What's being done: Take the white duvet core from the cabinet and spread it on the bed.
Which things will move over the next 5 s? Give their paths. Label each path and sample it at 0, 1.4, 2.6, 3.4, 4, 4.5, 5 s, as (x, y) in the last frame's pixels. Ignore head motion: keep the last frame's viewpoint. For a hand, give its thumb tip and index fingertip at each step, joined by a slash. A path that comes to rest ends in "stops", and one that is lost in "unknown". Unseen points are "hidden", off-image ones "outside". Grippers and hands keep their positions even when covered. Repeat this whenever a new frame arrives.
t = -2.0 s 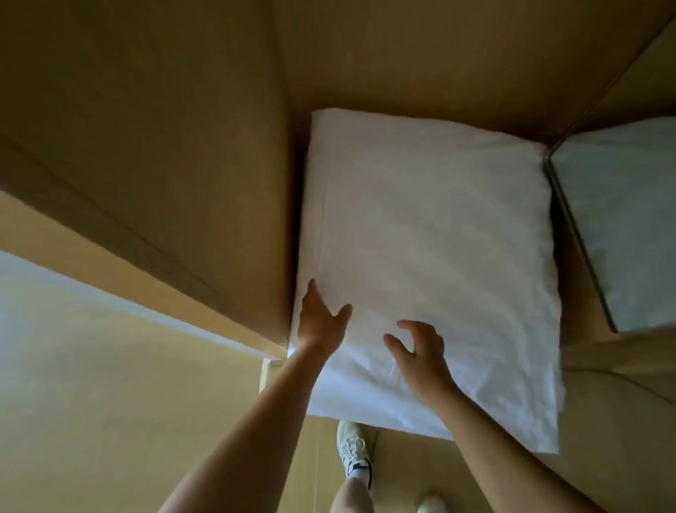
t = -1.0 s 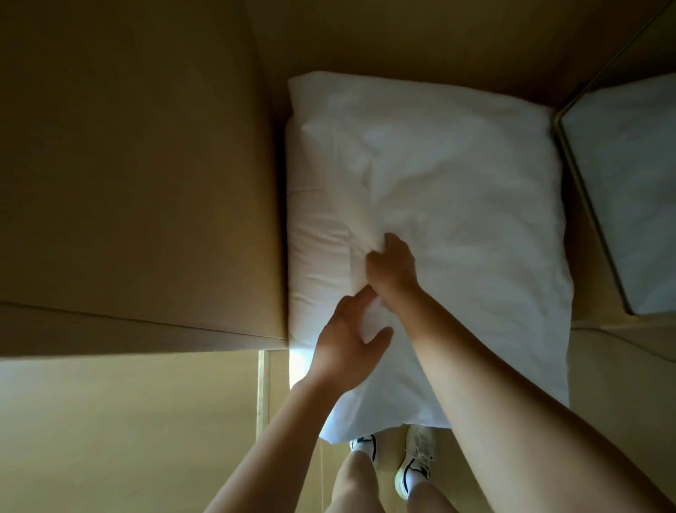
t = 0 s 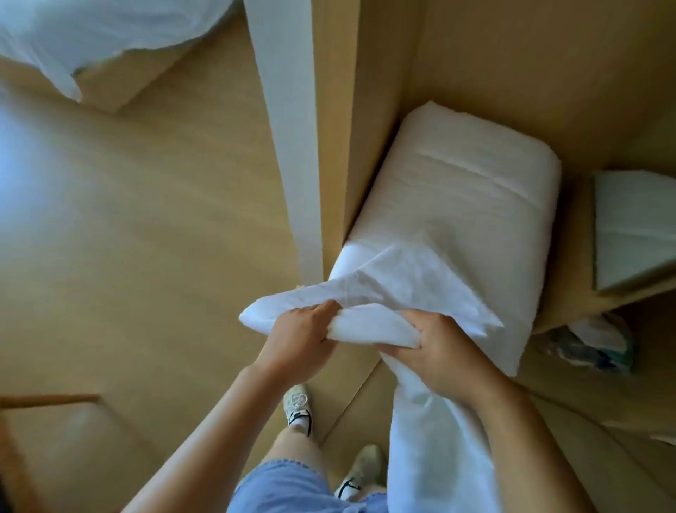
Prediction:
white duvet cover: (407, 323) (146, 131) outside outside outside outside outside
left hand: (332, 331)/(336, 318) (91, 97)/(90, 98) outside outside outside outside outside
right hand: (369, 342)/(378, 336) (113, 70)/(114, 68) outside outside outside outside outside

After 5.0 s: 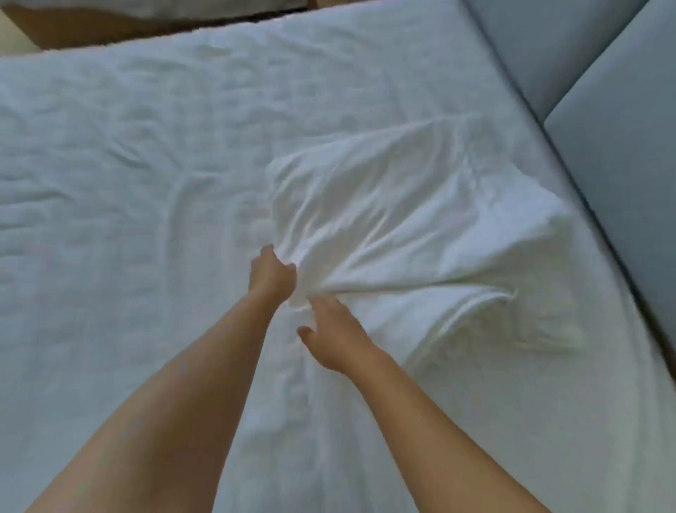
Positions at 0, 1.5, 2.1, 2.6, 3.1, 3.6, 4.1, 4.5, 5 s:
white duvet cover: (423, 238) (376, 302) (394, 312) (404, 281) (419, 279) (298, 297) (123, 309) (85, 333) (74, 329)
left hand: (288, 266)/(270, 248) (409, 450)/(411, 390) (428, 452)/(439, 424) (541, 351)/(478, 330) (432, 322)/(425, 318) (200, 330)/(200, 345) outside outside outside
right hand: (298, 325)/(308, 294) (467, 393)/(519, 381) (512, 414)/(532, 412) (497, 395)/(490, 375) (444, 262)/(461, 267) (226, 277)/(235, 220) outside/(13, 361) (18, 486)/(24, 424) (51, 402)/(38, 420)

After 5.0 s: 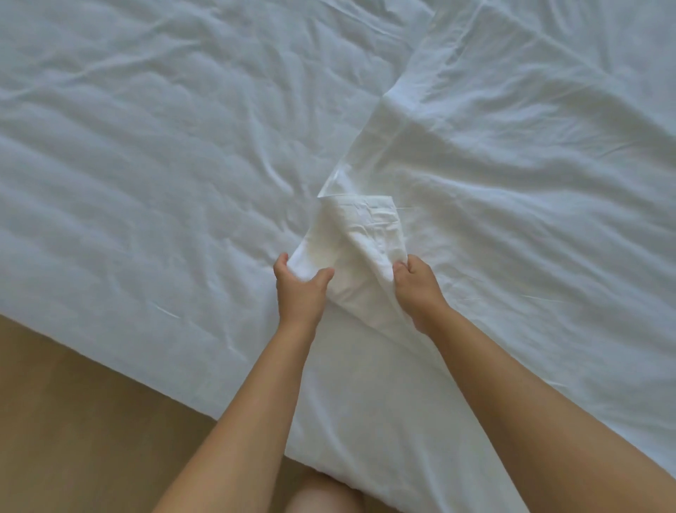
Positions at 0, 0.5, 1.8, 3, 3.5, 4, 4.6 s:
white duvet cover: (512, 222) (534, 227) (641, 312) outside outside (673, 315) (656, 300)
left hand: (329, 267)/(286, 250) (388, 224)/(379, 199) (436, 376)/(444, 350) (549, 307)/(554, 294) (563, 190)/(555, 173) (515, 309)/(587, 251) (550, 255)/(554, 249)
right hand: (399, 261)/(390, 273) (379, 273)/(400, 262) (505, 402)/(496, 366) (522, 347)/(534, 336) (646, 407)/(657, 399) outside outside

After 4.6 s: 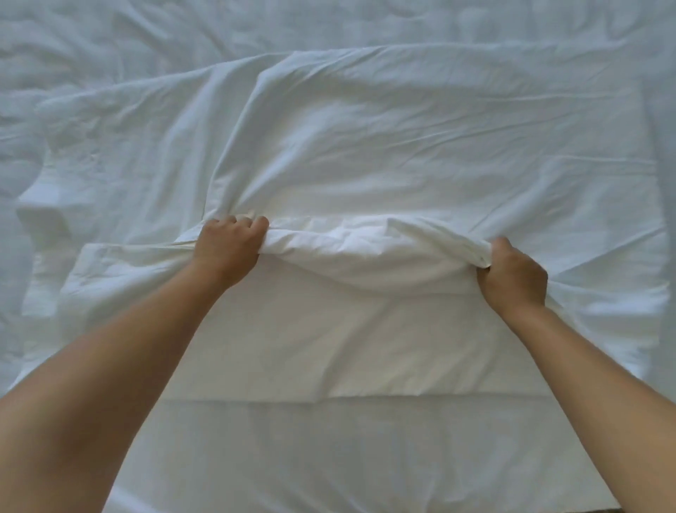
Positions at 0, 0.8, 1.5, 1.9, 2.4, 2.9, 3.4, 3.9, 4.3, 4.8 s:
white duvet cover: (354, 222) (356, 182) (357, 35) (348, 44) (301, 108) (230, 199) (117, 264) (119, 317) (93, 336) (162, 307)
left hand: (241, 241)/(249, 230) (294, 198)/(288, 122) outside (346, 37)/outside (308, 155)/(306, 142) (113, 339)/(78, 337) (30, 404)/(31, 397) outside/(46, 497) (20, 452)/(82, 409) (154, 492)/(200, 460)
right hand: (489, 259)/(497, 259) (443, 180)/(453, 153) outside (363, 19)/outside (325, 147)/(331, 121) (145, 378)/(140, 316) (102, 378)/(99, 373) outside/(70, 494) (76, 484)/(54, 486) (205, 372)/(210, 349)

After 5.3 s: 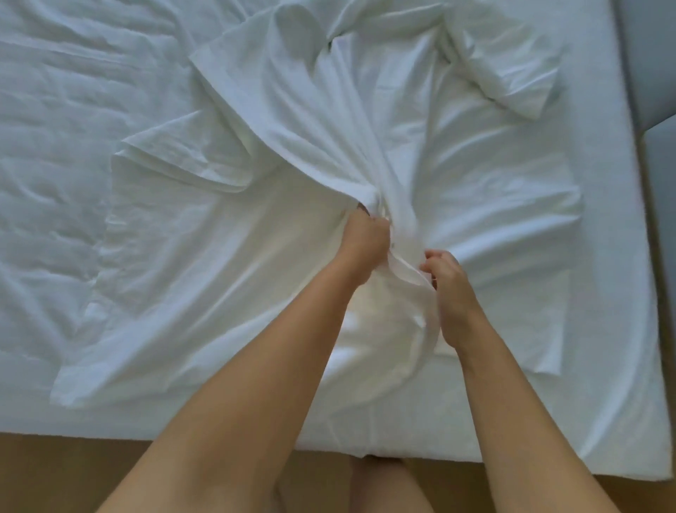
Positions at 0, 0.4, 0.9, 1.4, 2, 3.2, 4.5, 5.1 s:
white duvet cover: (343, 196) (423, 208) (435, 211) (487, 203) (516, 216) (460, 221) (357, 241) (428, 286)
left hand: (378, 230)/(389, 207) (572, 327)/(552, 314) (476, 229)/(420, 257) outside (614, 261)/(609, 230) (441, 246)/(427, 218) (223, 326)/(222, 323) (288, 327)/(272, 305)
right hand: (416, 266)/(411, 264) (550, 284)/(539, 273) (602, 306)/(581, 304) (589, 283)/(600, 277) outside (453, 298)/(474, 266) (296, 302)/(308, 308) (344, 332)/(356, 311)

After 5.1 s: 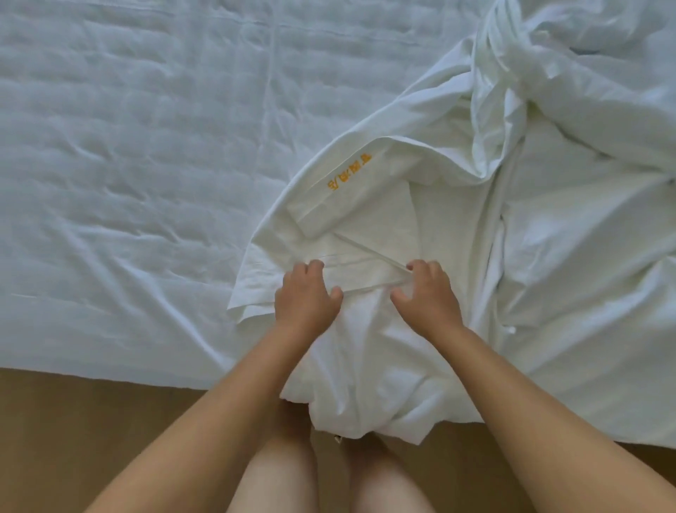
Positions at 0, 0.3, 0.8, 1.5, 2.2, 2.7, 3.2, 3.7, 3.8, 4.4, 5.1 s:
white duvet cover: (496, 233) (483, 233) (385, 208) (385, 200) outside (22, 242) (14, 229) (71, 228) (76, 224) (158, 221) (32, 209)
left hand: (336, 280)/(318, 258) (345, 209)/(320, 177) (163, 181)/(167, 195) (185, 253)/(184, 277) outside outside outside outside outside (36, 237)/(58, 219) outside
right hand: (397, 287)/(408, 265) (392, 255)/(403, 219) (225, 249)/(217, 247) (276, 195)/(289, 184) outside (11, 248)/outside outside outside outside (80, 207)/(141, 215) (12, 154)/outside

